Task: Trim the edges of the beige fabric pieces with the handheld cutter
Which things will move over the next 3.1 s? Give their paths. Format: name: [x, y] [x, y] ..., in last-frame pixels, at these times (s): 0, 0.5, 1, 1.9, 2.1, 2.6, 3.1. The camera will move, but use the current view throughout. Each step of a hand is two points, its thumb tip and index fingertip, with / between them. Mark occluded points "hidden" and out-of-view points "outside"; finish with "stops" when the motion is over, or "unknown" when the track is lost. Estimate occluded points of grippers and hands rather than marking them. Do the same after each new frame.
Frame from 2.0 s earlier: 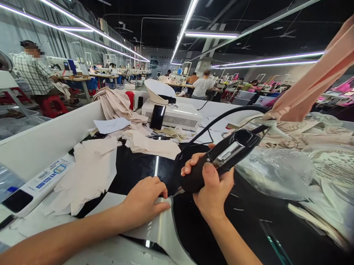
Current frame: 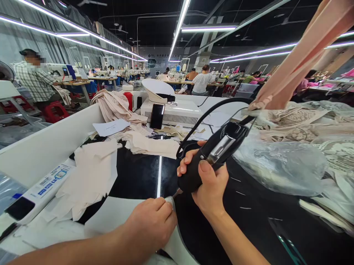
black handheld electric cutter: [213, 155] [216, 157] [217, 154] [220, 153] [218, 155] [217, 155] [214, 157]
left hand: [161, 213]/[166, 224] [169, 219]/[173, 220] [172, 219]/[174, 216] [171, 219]/[175, 214] [172, 219]/[175, 215] [170, 217]/[172, 218] [169, 215]/[173, 215]
right hand: [197, 156]/[199, 146] [196, 159]/[200, 150] [196, 159]/[198, 154] [200, 157]/[204, 148] [197, 158]/[201, 150] [192, 157]/[199, 153] [190, 160]/[197, 151]

